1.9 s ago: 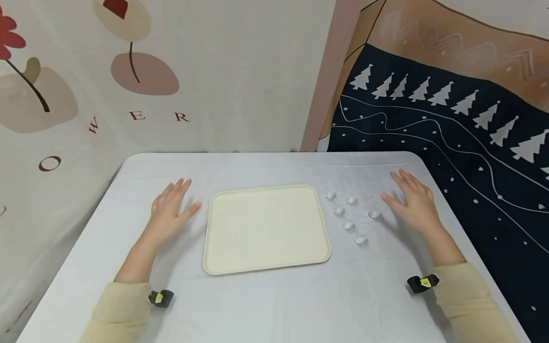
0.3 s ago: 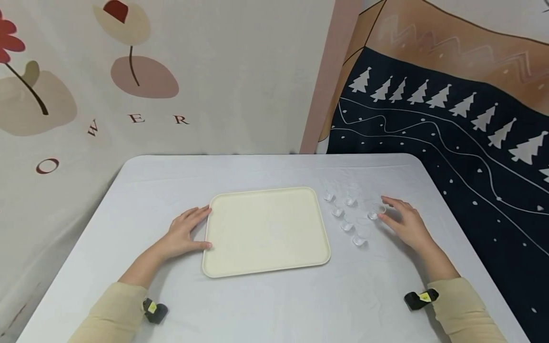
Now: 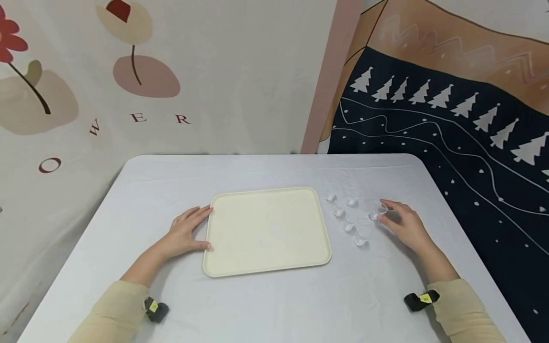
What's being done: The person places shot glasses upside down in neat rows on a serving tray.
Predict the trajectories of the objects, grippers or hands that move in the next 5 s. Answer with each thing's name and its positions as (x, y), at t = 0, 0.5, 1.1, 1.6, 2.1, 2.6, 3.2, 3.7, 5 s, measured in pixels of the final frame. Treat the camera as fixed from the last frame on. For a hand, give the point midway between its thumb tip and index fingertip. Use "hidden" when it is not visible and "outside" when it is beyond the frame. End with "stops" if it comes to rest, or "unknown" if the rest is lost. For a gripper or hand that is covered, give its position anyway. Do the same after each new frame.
clear shot glass: (377, 212) (377, 213) (377, 214) (380, 210) (380, 204) (372, 200) (350, 200) (325, 203) (286, 212)
right hand: (373, 209) (372, 212) (370, 213) (373, 210) (370, 205) (363, 202) (342, 202) (319, 207) (278, 209)

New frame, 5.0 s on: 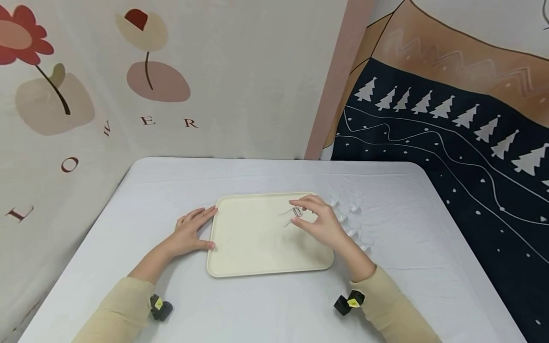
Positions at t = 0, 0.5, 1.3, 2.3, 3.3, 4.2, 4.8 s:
clear shot glass: (291, 214) (270, 215) (239, 221) (223, 225) stops
right hand: (283, 212) (259, 214) (226, 219) (210, 222) (239, 215) (285, 210) (325, 213)

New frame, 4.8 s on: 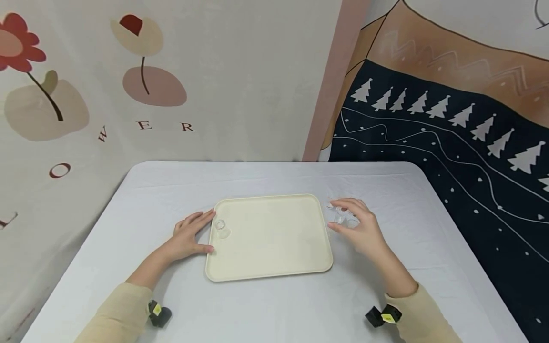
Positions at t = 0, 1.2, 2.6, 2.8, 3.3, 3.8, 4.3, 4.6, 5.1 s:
clear shot glass: (364, 246) (364, 246) (364, 246) (365, 245) (363, 242) (354, 236) (342, 230) (330, 226) (316, 222)
right hand: (323, 215) (360, 241) (354, 249) (355, 249) (352, 247) (343, 242) (333, 235) (326, 230) (314, 227)

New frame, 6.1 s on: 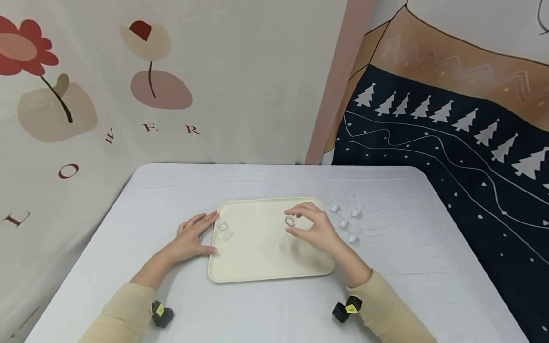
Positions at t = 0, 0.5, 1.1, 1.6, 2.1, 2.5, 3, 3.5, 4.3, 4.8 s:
clear shot glass: (289, 223) (270, 224) (252, 225) (246, 227) stops
right hand: (279, 221) (258, 223) (240, 221) (233, 223) (230, 224) (231, 224) (245, 224) (267, 220) (322, 221) (344, 224)

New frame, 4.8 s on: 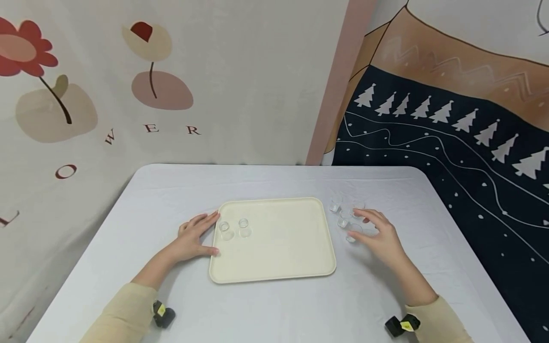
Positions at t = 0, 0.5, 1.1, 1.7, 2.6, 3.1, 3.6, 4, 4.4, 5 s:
clear shot glass: (353, 236) (353, 236) (354, 234) (355, 235) (356, 235) (353, 234) (344, 228) (330, 224) (319, 224) (296, 222)
right hand: (345, 224) (351, 231) (347, 237) (345, 238) (347, 239) (343, 237) (337, 231) (328, 226) (317, 222) (285, 221)

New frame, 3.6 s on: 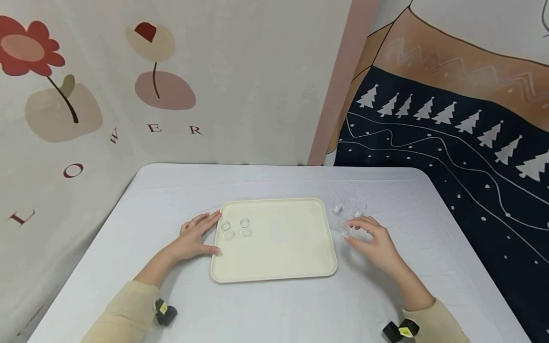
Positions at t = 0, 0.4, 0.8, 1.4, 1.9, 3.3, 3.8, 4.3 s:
clear shot glass: (345, 229) (331, 224) (320, 224) (297, 222) (275, 224) (263, 226) stops
right hand: (338, 232) (329, 227) (319, 222) (286, 221) (264, 220) (251, 222) (257, 223) (285, 222)

